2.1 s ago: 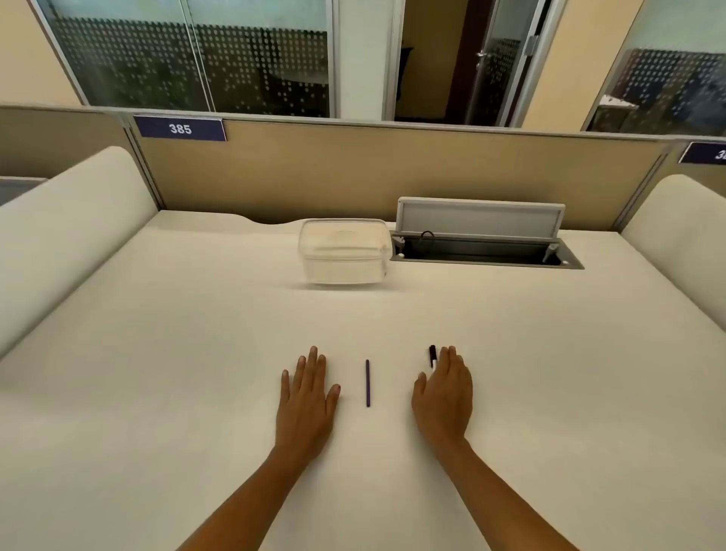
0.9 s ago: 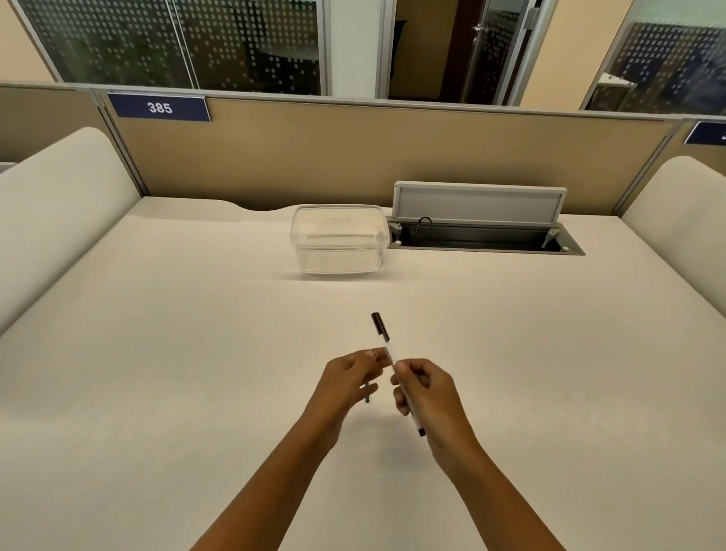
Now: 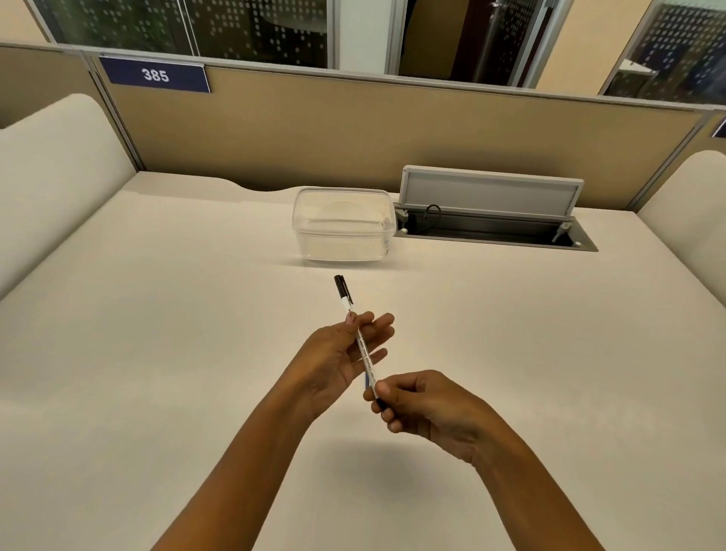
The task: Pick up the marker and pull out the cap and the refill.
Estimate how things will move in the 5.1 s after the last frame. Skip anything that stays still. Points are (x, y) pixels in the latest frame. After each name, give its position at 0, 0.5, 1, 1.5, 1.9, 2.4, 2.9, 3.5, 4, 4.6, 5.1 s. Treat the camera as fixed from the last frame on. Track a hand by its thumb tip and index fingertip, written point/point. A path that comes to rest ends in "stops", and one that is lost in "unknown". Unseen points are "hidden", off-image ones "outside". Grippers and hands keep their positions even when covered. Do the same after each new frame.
white marker with black cap: (361, 342) (365, 337) (364, 339) (378, 332) (363, 320) (364, 313) (360, 309) (361, 294) (374, 298) (344, 284) (342, 293)
black marker end cap: (381, 404) hidden hidden hidden hidden (381, 380) hidden hidden hidden (377, 341) (381, 347)
left hand: (359, 316)/(379, 322) (368, 331)/(368, 329) (359, 339)/(372, 337) (376, 336)/(377, 327) (357, 328)/(378, 326) (364, 313)/(367, 304) (354, 307)/(374, 310) (356, 300)/(379, 303) (366, 300)/(383, 301) (337, 283)/(356, 280) (338, 288)/(347, 283)
right hand: (373, 389)/(360, 399) (371, 402)/(360, 412) (361, 401)/(366, 418) (365, 394)/(369, 413) (382, 388)/(372, 408) (377, 362)/(356, 386) (386, 367)/(370, 389) (383, 362)/(374, 369) (372, 367)/(379, 388) (377, 342)/(368, 346) (374, 348)/(380, 342)

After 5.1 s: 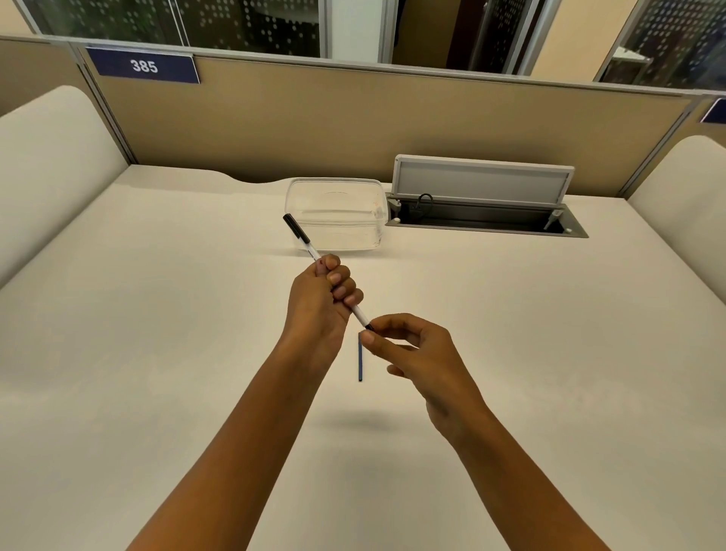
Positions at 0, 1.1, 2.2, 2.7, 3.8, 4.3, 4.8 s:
white marker with black cap: (331, 277) (334, 284) (341, 286) (342, 293) (341, 293) (347, 299) (346, 301)
black marker end cap: (370, 328) hidden hidden (374, 331) (371, 339) (372, 348) (373, 357)
left hand: (328, 274)/(336, 267) (333, 273)/(339, 271) (339, 279)/(338, 274) (342, 302)/(332, 282) (343, 299)/(338, 283) (350, 306)/(346, 292) (350, 305)/(344, 293)
right hand: (363, 329)/(369, 324) (371, 323)/(363, 332) (372, 326)/(367, 338) (368, 332)/(376, 337) (359, 336)/(367, 333) (362, 348)/(374, 352) (366, 348)/(361, 359)

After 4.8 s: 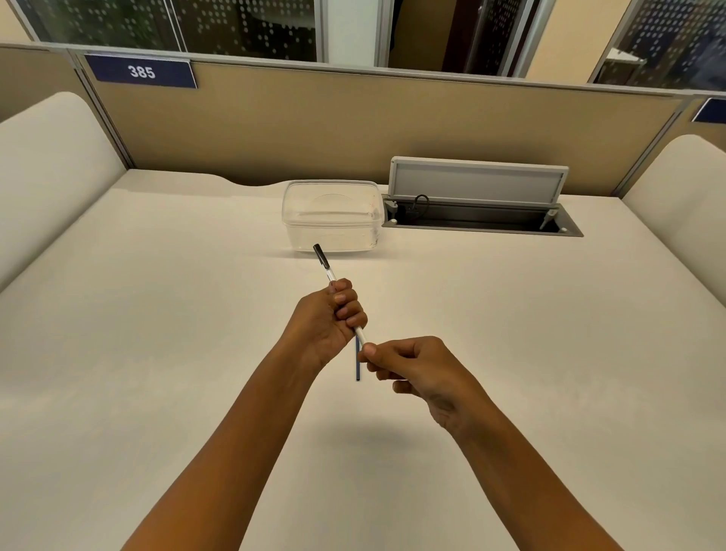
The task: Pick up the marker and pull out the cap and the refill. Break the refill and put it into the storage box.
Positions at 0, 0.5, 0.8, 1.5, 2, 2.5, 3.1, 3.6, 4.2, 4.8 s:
white marker with black cap: (343, 300) (303, 289) (261, 289) (301, 321) (304, 325) (299, 325) (309, 331) (291, 328) (264, 322) (265, 331)
black marker end cap: (369, 356) (370, 363) (389, 375) (420, 348) (432, 365) stops
blue ink refill: (357, 358) (357, 358) (357, 358) (357, 358) (357, 358) (357, 358) (357, 358) (357, 358) (357, 358) (345, 341)
left hand: (346, 305)/(340, 292) (309, 294)/(295, 283) (273, 301)/(260, 285) (311, 336)/(299, 317) (311, 340)/(302, 323) (304, 337)/(298, 320) (301, 343)/(312, 351) (291, 339)/(300, 347) (277, 334)/(277, 331) (280, 335)/(274, 334)
right hand: (363, 346)/(357, 358) (372, 390)/(382, 390) (390, 387)/(398, 392) (422, 358)/(421, 354) (432, 371)/(435, 373) (429, 364)/(429, 364) (387, 368)/(378, 363) (389, 368)/(378, 364) (381, 368)/(374, 363) (332, 369)/(337, 368)

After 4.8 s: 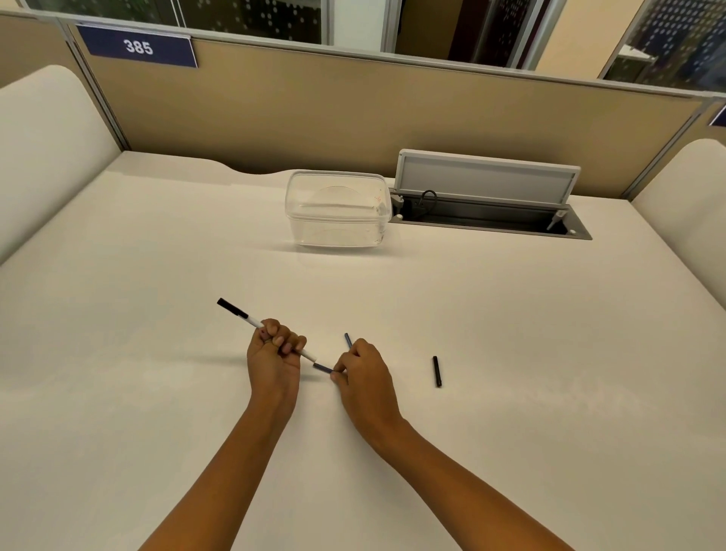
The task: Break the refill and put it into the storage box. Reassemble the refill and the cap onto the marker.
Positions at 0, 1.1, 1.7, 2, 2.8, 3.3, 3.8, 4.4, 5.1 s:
white marker with black cap: (267, 331) (267, 335) (268, 336) (266, 336) (267, 325) (278, 318) (290, 321) (298, 328) (290, 322)
dark blue ink refill: (326, 369) (348, 393) (344, 391) (345, 382) (348, 209) (349, 229) stops
blue ink refill: (349, 342) (358, 358) (358, 358) (358, 358) (358, 358) (358, 358) (358, 358) (359, 361) (377, 366)
left hand: (282, 335)/(276, 334) (286, 347)/(276, 337) (285, 346)/(276, 337) (284, 348)/(273, 338) (280, 328)/(272, 325) (294, 328)/(284, 321) (303, 326)/(294, 322) (314, 335)/(302, 329) (314, 339)/(288, 322)
right hand: (335, 371)/(340, 370) (371, 368)/(374, 371) (349, 387)/(352, 388) (355, 376)/(357, 381) (356, 213)/(360, 216) (350, 193)/(357, 196) (382, 270)/(385, 269) (374, 371)/(377, 373) (401, 389)/(399, 392)

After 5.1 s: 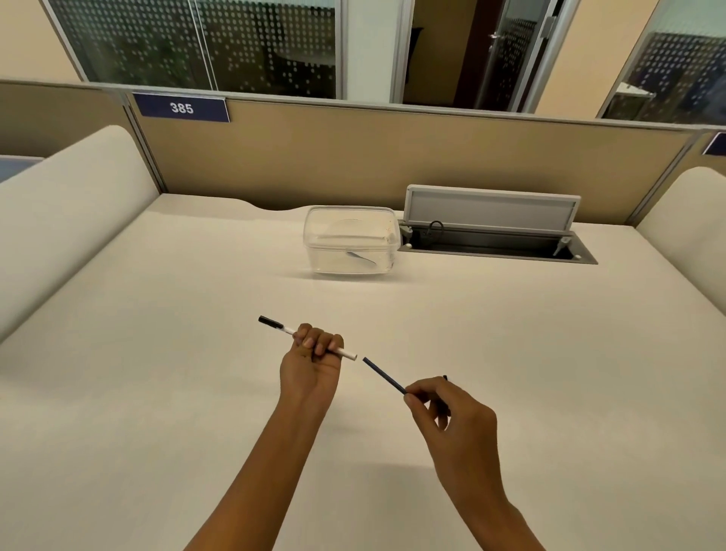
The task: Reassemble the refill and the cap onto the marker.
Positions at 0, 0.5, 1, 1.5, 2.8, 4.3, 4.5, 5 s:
white marker with black cap: (307, 339) (313, 349) (317, 365) (324, 371) (330, 358) (331, 345) (331, 346) (348, 346)
black marker end cap: (445, 379) hidden hidden hidden (448, 386) (378, 355) (375, 356) (382, 365)
blue ink refill: (387, 377) (389, 386) (394, 392) (390, 394) hidden hidden hidden hidden
left hand: (328, 355)/(306, 338) (335, 364)/(312, 347) (336, 380)/(313, 364) (341, 382)/(319, 370) (343, 374)/(323, 356) (344, 359)/(325, 343) (345, 358)/(325, 343) (357, 360)/(340, 341)
right hand: (409, 399)/(407, 401) (414, 405)/(413, 407) (421, 409)/(420, 406) (404, 403)/(414, 405) (453, 392)/(458, 394) (390, 365)/(389, 357) (386, 370)/(386, 362) (377, 371)/(383, 363)

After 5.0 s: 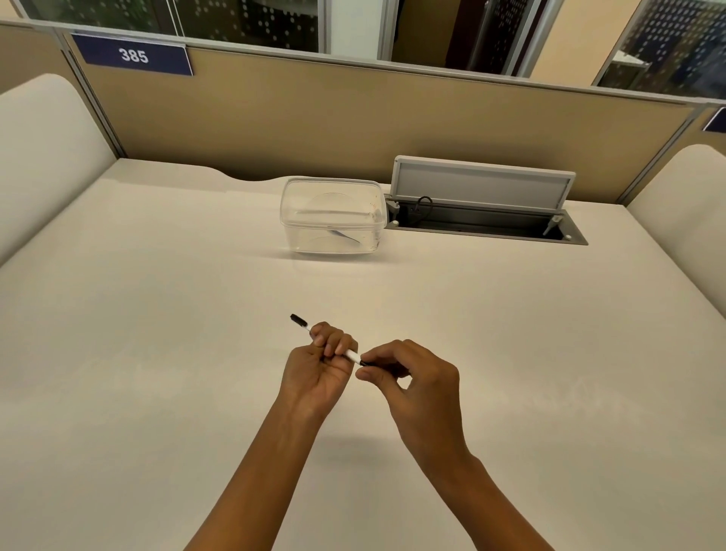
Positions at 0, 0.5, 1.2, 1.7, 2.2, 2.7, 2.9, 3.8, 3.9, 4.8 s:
white marker with black cap: (328, 341) (321, 333) (316, 323) (324, 306) (331, 302) (325, 297) (334, 295) (341, 286) (341, 287) (337, 291)
black marker end cap: (365, 364) (364, 371) (371, 358) (377, 348) (374, 350) hidden hidden hidden hidden hidden
left hand: (338, 354)/(319, 334) (331, 334)/(317, 329) (328, 326)/(323, 320) (332, 307)/(325, 300) (339, 302)/(328, 300) (334, 300)/(329, 297) (341, 300)/(342, 298) (348, 293)/(347, 292) (349, 296)/(346, 297) (347, 294)/(335, 294)
right hand: (360, 369)/(366, 361) (361, 376)/(369, 377) (372, 360)/(370, 368) (384, 336)/(364, 368) (387, 353)/(376, 351) (380, 340)/(376, 343) (392, 339)/(379, 350) (388, 333)/(377, 359) (383, 340)/(377, 361) (373, 344)/(377, 361)

